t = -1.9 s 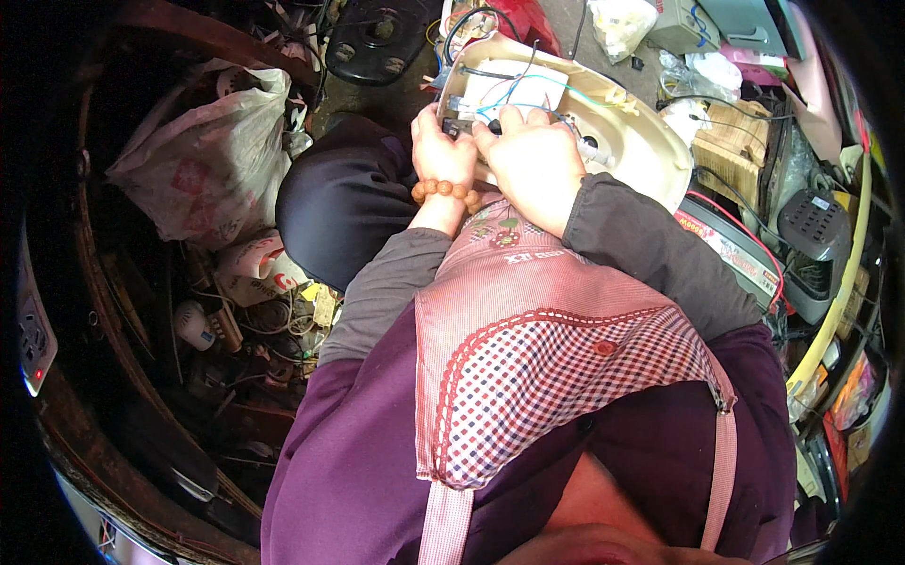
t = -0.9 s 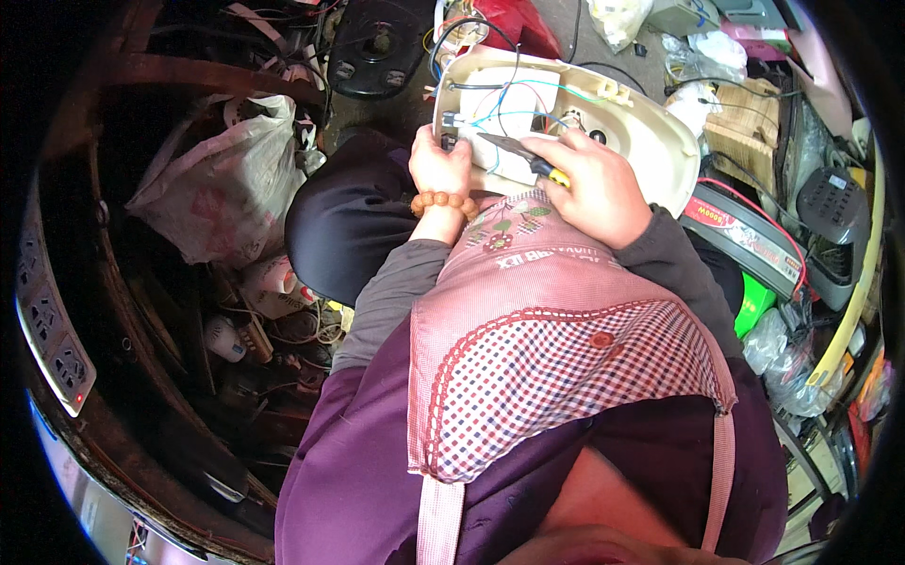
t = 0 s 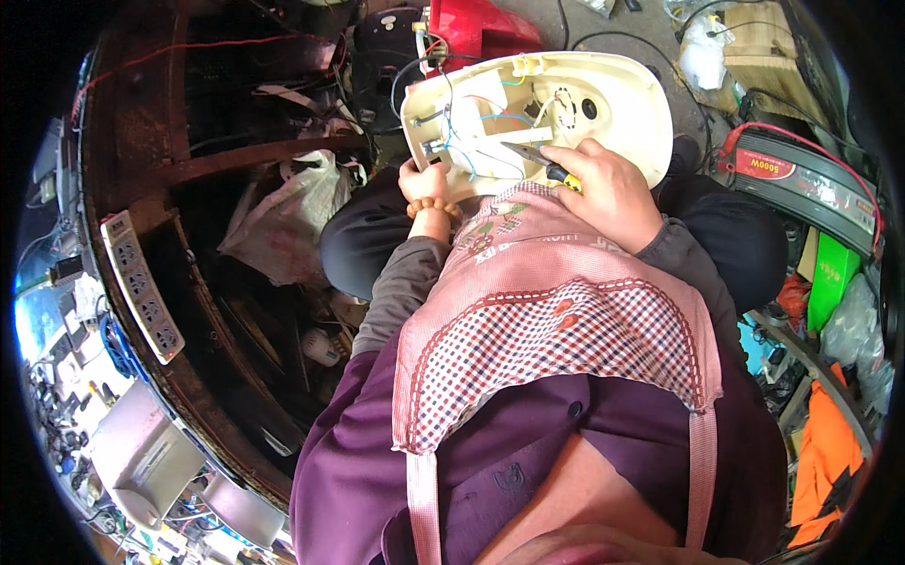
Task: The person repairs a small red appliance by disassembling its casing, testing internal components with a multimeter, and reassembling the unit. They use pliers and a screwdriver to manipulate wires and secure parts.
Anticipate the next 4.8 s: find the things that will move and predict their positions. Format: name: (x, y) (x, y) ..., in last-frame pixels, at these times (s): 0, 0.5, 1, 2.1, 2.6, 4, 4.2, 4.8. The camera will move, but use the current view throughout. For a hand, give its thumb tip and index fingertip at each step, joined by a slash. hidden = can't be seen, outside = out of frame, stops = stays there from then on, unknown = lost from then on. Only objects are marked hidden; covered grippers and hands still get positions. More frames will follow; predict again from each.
red and cream appliance casing: (537, 121) (518, 130) (517, 136) (525, 139) (532, 141) (591, 59) (679, 44) (690, 20)
yellow-handled pliers: (549, 167) (556, 154) (620, 125) (648, 125) (662, 130) hidden (694, 164) (684, 93)
small black and green rocker switch: (433, 160) (322, 142) (296, 179) (307, 202) (330, 174) hidden hidden hidden
left hand: (440, 163)/(422, 158) (305, 156)/(308, 131) (278, 189)/(295, 168) (327, 204)/(296, 176) (352, 178)/(324, 150) (304, 77)/(284, 83) (352, 56)/(331, 56) (410, 37)/(397, 33)
right hand: (566, 188)/(551, 150) (568, 180)/(559, 141) (606, 154)/(623, 113) (632, 154)/(660, 120) (639, 152)/(669, 121) (680, 156)/(676, 129) (712, 151)/(713, 128) (697, 82)/(684, 69)

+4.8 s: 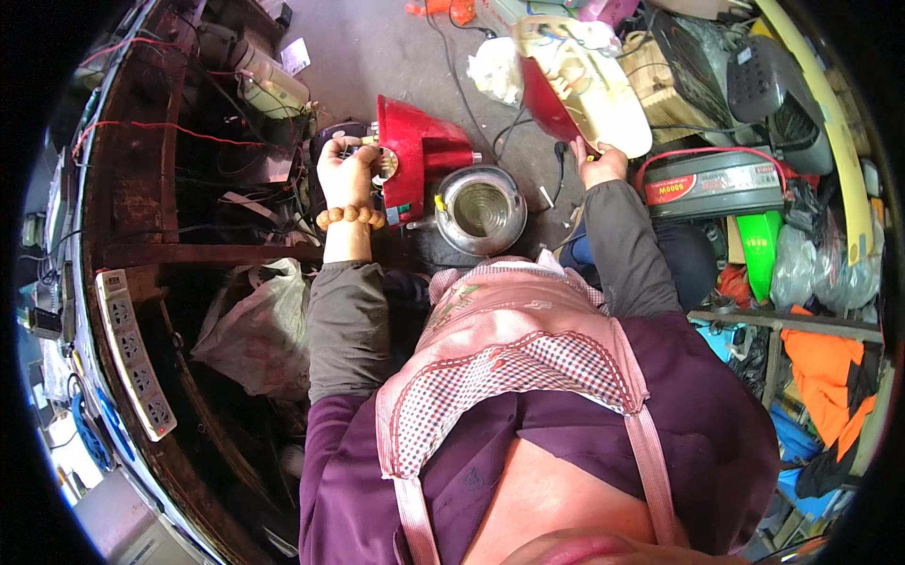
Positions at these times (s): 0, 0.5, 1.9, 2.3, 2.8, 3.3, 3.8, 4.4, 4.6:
yellow-handled pliers: (590, 155) (575, 133) (465, 175) (261, 424) (138, 509) (147, 499) stops
small black and green rocker switch: hidden (362, 161) (403, 207) (215, 376) hidden hidden hidden hidden hidden
left hand: (374, 146)/(363, 142) (380, 158)/(370, 160) (418, 213)/(417, 188) (227, 365)/(231, 350) (103, 451)/(105, 458) (90, 440)/(85, 438) (84, 298)/(81, 305) (40, 235)/(46, 218) (40, 254)/(45, 241)
right hand: (597, 142)/(586, 135) (591, 122)/(581, 114) (481, 202)/(448, 162) (445, 292)/(380, 293) (444, 130)/(424, 112) (470, 107)/(458, 86) (497, 104)/(485, 83) (536, 131)/(526, 105) (534, 134)/(523, 107)

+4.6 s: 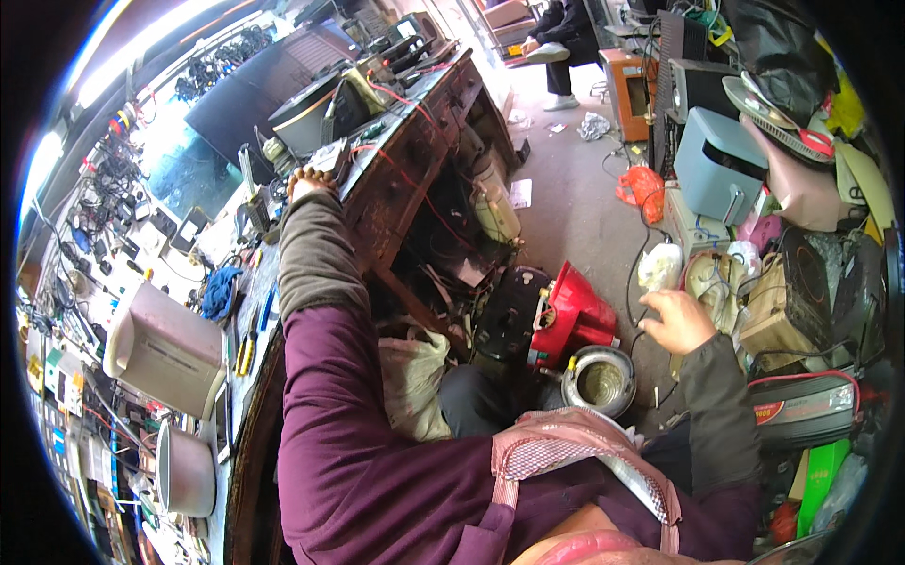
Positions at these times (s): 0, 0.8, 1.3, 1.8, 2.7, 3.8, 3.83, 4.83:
grey analog multimeter: (328, 157) (330, 129) (490, 168) (616, 217) (578, 255) (604, 223) (603, 224) (570, 237)
red and black test probes with leads: hidden hidden (534, 254) (623, 315) (600, 326) hidden hidden (578, 270)
left hand: (287, 177)/(298, 176) (313, 145)/(315, 150) (397, 157)/(412, 156) (529, 225)/(544, 247) (571, 273)/(577, 256) (580, 253)/(594, 255) (578, 248)/(593, 253) (541, 243)/(564, 251)
right hand: (645, 325)/(645, 305) (637, 325)/(638, 306) (634, 263)/(621, 237) (661, 249)/(637, 237) (614, 267)/(588, 277) (603, 248)/(597, 244) (597, 249)/(591, 242) (578, 270)/(575, 273)

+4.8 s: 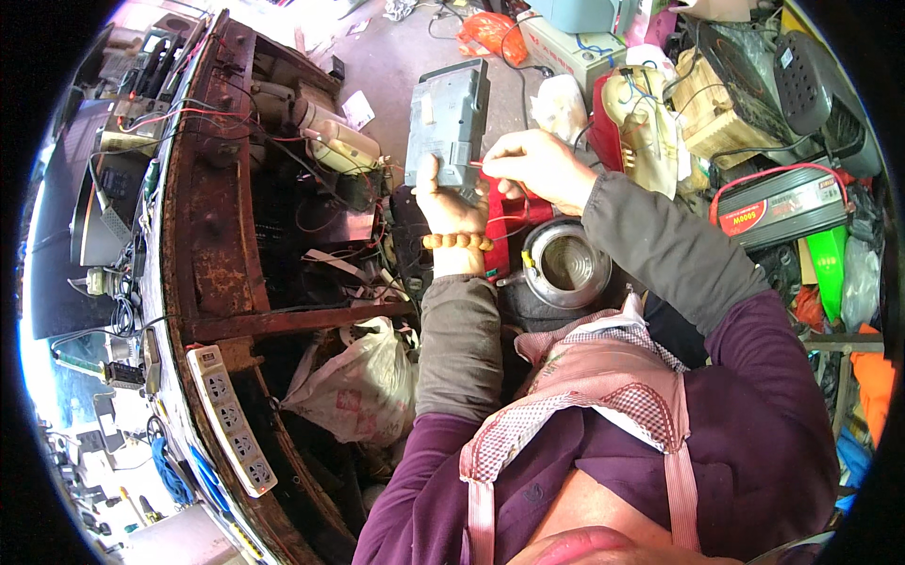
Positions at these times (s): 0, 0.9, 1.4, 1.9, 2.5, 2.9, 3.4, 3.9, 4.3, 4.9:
small black and green rocker switch: hidden hidden hidden hidden hidden hidden hidden hidden outside (310, 511)
grey analog multimeter: (447, 127) (464, 118) (466, 119) (463, 119) (483, 114) (535, 166) (512, 239) (412, 295) (219, 553) (197, 479)
red and black test probes with leads: (488, 167) (503, 149) (499, 171) hidden hidden hidden hidden hidden (450, 257) (545, 117)
left hand: (417, 158)/(450, 150) (440, 150)/(456, 136) (453, 149)/(468, 137) (438, 149)/(462, 136) (503, 157)/(482, 139) (552, 235)/(523, 179) (497, 308)/(513, 271) (504, 400)/(512, 338) outside/(386, 495) (237, 502)/(253, 470)
right hand: (489, 168)/(486, 173) (505, 134)/(513, 129) (493, 151)/(503, 148) (488, 138)/(493, 144) (507, 140)/(520, 119) (535, 188)/(519, 189) (550, 254)/(514, 249) (609, 337)/(476, 299) (481, 282)/(479, 276) (538, 103)/(528, 92)

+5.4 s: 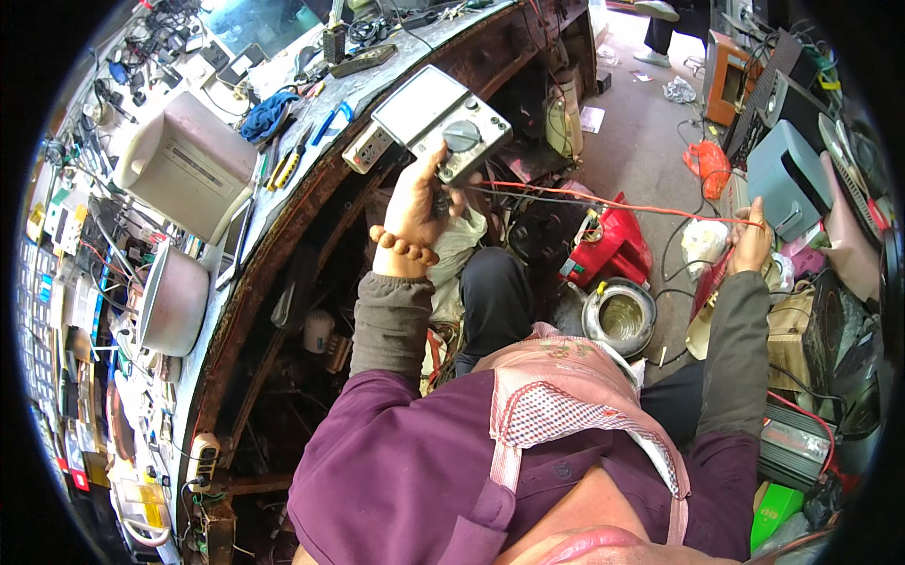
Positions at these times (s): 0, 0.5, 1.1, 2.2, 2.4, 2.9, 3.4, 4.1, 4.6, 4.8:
small black and green rocker switch: (441, 203) (394, 96) (517, 235) hidden hidden hidden hidden (565, 250) (576, 266) (575, 269)
grey analog multimeter: (441, 121) (401, 67) (376, 67) stops
red and black test probes with leads: (747, 222) (698, 234) (625, 284) (615, 248) (603, 245) (590, 267) (585, 261) (636, 240) (637, 249) (636, 250)
left hand: (436, 140)/(458, 147) (372, 66)/(394, 74) (516, 203)/(522, 200) (601, 290)/(606, 301) (601, 286)/(604, 297) (587, 285)/(595, 276) (589, 268)/(601, 257) (566, 261)/(570, 234) (575, 275)/(580, 250) (572, 273)/(575, 254)
right hand: (757, 199)/(743, 212) (684, 219)/(684, 224) (631, 244)/(615, 252) (625, 239)/(609, 235) (609, 251)/(599, 241) (586, 278)/(581, 264) (586, 283)/(589, 275) (634, 231)/(628, 230) (633, 234)/(622, 241) (627, 240)/(615, 243)

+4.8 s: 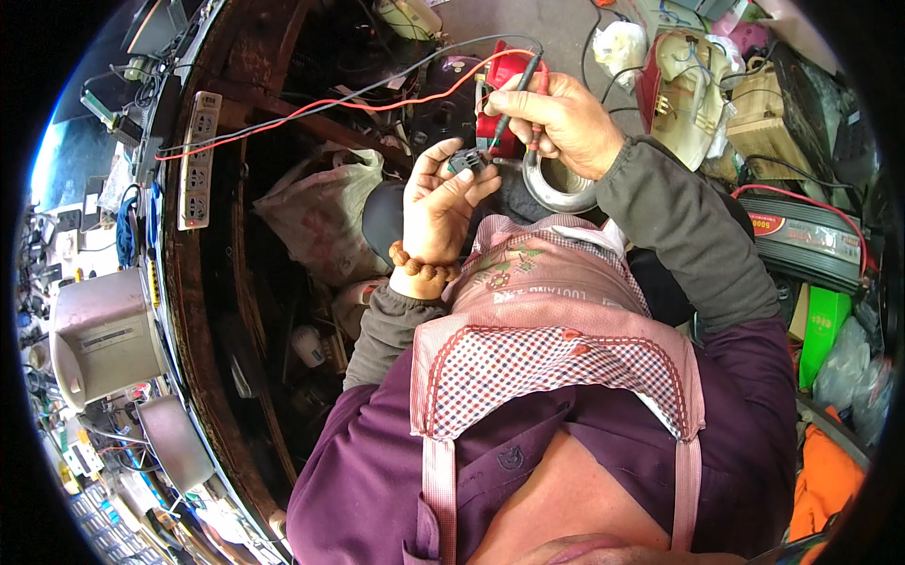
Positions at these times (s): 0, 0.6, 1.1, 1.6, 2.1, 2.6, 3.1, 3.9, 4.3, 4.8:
small black and green rocker switch: (467, 162) (466, 164) (453, 162) (467, 165) (479, 171) (477, 171) (477, 170) (480, 172) stops
red and black test probes with leads: (520, 105) (512, 106) (510, 115) (509, 115) (507, 113) (506, 119) (506, 118) (508, 119) (517, 122) (519, 127)
left hand: (464, 170)/(458, 145) (463, 177)/(455, 145) (469, 173)/(440, 152) (455, 171)/(458, 150) (463, 174)/(467, 163) (459, 172)/(468, 162) (457, 172)/(470, 162) (464, 175)/(471, 160) (477, 174)/(476, 161) (483, 175)/(474, 158)
right hand: (499, 99)/(489, 110) (497, 87)/(489, 123) (500, 95)/(483, 112) (493, 121)/(480, 116) (487, 120)/(477, 122) (485, 127)/(474, 128) (486, 126)/(476, 129) (492, 120)/(486, 129) (499, 121)/(497, 128) (508, 119)/(506, 127)

